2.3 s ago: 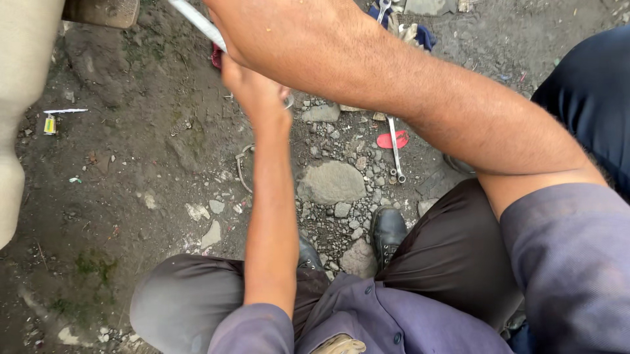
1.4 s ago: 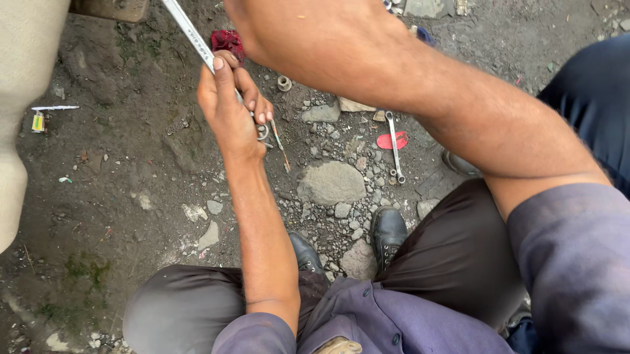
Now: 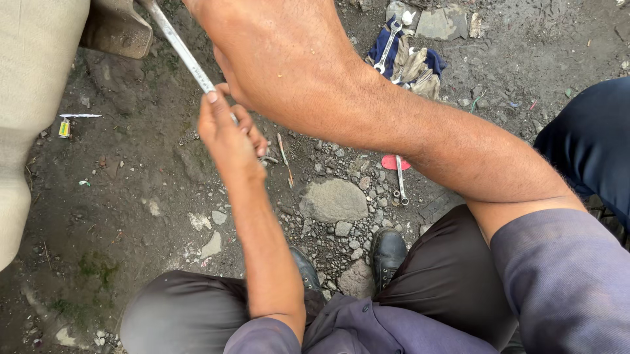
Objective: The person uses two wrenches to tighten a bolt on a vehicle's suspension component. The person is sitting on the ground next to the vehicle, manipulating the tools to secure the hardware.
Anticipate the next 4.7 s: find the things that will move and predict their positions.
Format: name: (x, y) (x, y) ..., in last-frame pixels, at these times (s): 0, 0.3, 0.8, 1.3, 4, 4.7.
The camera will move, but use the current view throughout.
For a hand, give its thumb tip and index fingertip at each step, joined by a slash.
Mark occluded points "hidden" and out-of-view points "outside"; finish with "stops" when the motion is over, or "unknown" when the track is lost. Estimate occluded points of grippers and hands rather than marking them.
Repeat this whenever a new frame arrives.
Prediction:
long silver ring wrench: (202, 79) (200, 80) (208, 47) (215, 19) (233, 64) (178, 90)
left hand: (209, 91)/(232, 88) (214, 89)/(234, 90) (311, 22)/(306, 9) (330, 21)/(303, 3) (251, 58)/(274, 64) (185, 103)/(207, 105)
right hand: (230, 39)/(202, 4) (234, 38)/(203, 5) (224, 32)/(202, 21) (221, 26)/(201, 9) (228, 24)/(232, 13) (230, 13)/(233, 8)

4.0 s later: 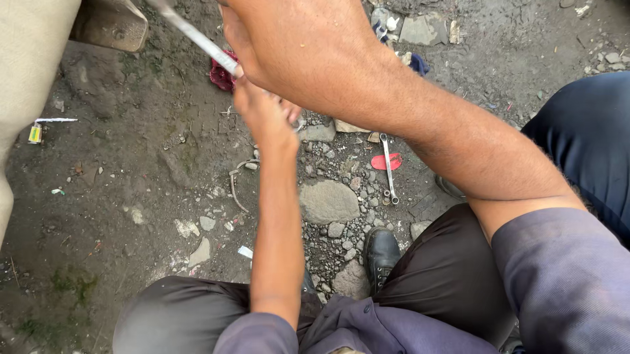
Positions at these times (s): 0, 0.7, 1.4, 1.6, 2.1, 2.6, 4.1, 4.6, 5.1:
long silver ring wrench: (226, 63) (171, 88) (163, 90) (157, 85) (177, 88) outside (190, 86) (172, 91) (161, 89)
left hand: (246, 56)/(269, 64) (178, 101)/(201, 103) (161, 105)/(190, 96) (156, 101)/(187, 94) (181, 100)/(203, 104) (329, 19)/(326, 20) (190, 103)/(217, 118) (173, 105)/(198, 118) (163, 109)/(179, 111)
right hand: (232, 18)/(236, 7) (235, 7)/(238, 3) (241, 10)/outside (242, 11)/(246, 5) (241, 13)/(231, 1) (252, 5)/outside outside (244, 1)/outside (242, 4)/outside

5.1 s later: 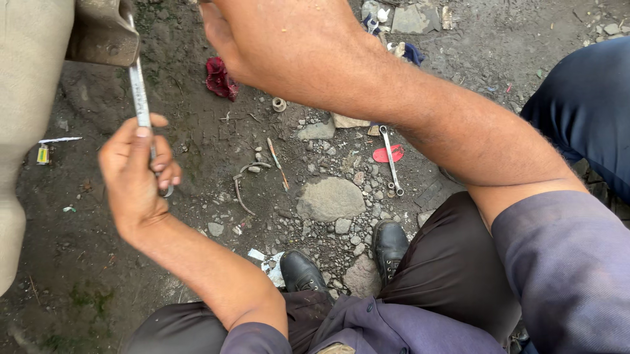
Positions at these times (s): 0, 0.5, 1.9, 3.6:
long silver ring wrench: (142, 103) (194, 91) (173, 93) (192, 90)
left hand: (145, 123)/(163, 123) (213, 107)/(224, 106) (180, 102)/(205, 103) (199, 104)/(229, 105)
right hand: (204, 10)/(216, 4) (217, 14)/(212, 5) (208, 14)/(198, 2) (211, 13)/(229, 16)

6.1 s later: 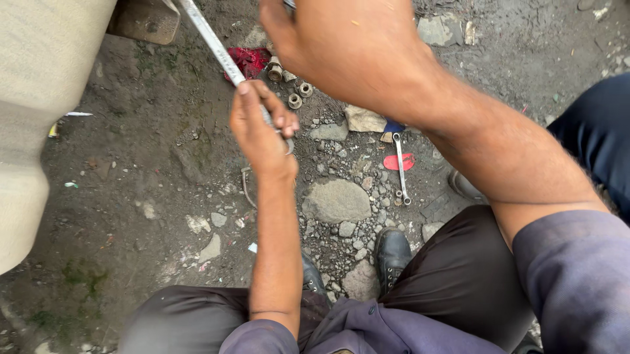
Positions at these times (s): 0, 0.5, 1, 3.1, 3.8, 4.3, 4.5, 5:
long silver ring wrench: (232, 71) outside (249, 46) (264, 37) (217, 73) (233, 69) (239, 69) outside
left hand: (245, 88)/(268, 97) (352, 31)/(359, 23) (279, 45)/(283, 38) (341, 32)/(319, 22) (221, 89)/(251, 103) (247, 80)/(271, 91) (248, 89)/(274, 101) (367, 21)/(365, 6)

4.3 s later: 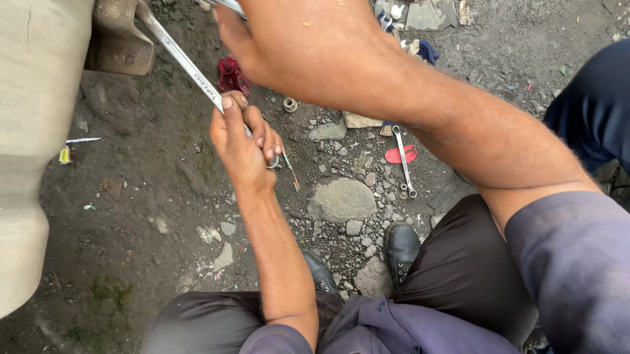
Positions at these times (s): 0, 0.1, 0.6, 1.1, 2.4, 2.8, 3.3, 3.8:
long silver ring wrench: (207, 87) (215, 84) (256, 1) (231, 57) (211, 82) (251, 9) (199, 14) (232, 81)
chrome wrench: outside outside outside outside (251, 2) outside outside outside
left hand: (221, 95)/(248, 102) (226, 103)/(254, 110) (349, 9)/outside (251, 65)/(273, 71) (229, 102)/(254, 110) (348, 22)/(350, 9) (328, 25)/(330, 22) (236, 96)/(264, 98)

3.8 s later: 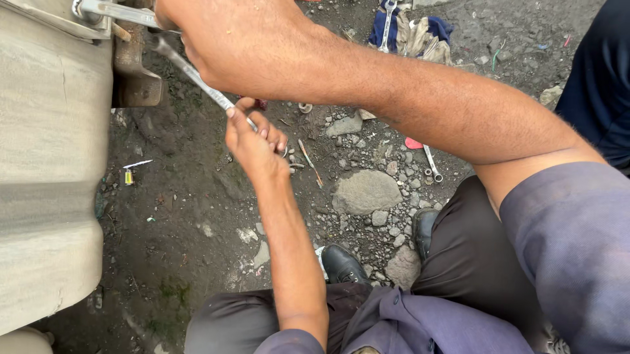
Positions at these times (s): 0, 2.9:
long silver ring wrench: (220, 98) (215, 47)
left hand: (226, 111)/(251, 108) (290, 24)/(291, 22)

